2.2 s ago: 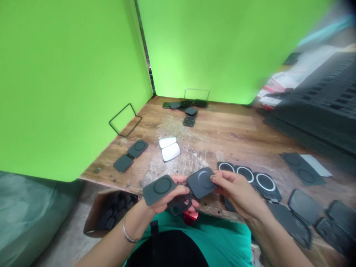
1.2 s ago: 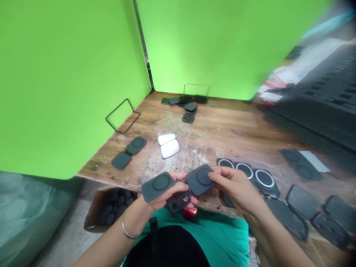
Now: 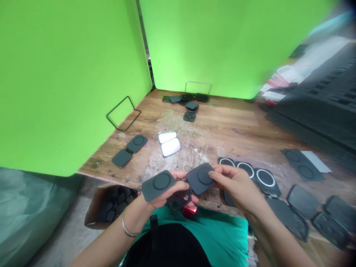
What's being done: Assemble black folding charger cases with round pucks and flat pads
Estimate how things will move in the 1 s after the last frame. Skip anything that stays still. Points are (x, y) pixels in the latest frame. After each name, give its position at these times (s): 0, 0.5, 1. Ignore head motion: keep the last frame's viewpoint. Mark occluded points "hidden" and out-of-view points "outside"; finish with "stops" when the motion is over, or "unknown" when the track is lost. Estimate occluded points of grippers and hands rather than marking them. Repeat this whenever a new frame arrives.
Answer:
dark gray ring-embossed flat pads: (158, 185) (159, 189) (160, 193)

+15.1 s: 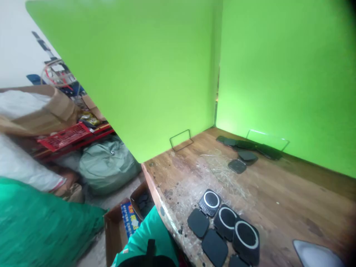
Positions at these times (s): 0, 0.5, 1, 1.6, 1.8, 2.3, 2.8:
dark gray ring-embossed flat pads: hidden hidden (150, 171) (201, 219) (197, 221) (207, 233) (207, 235)
plain black folding charger case: hidden outside (248, 242) (241, 235) (238, 243) outside outside

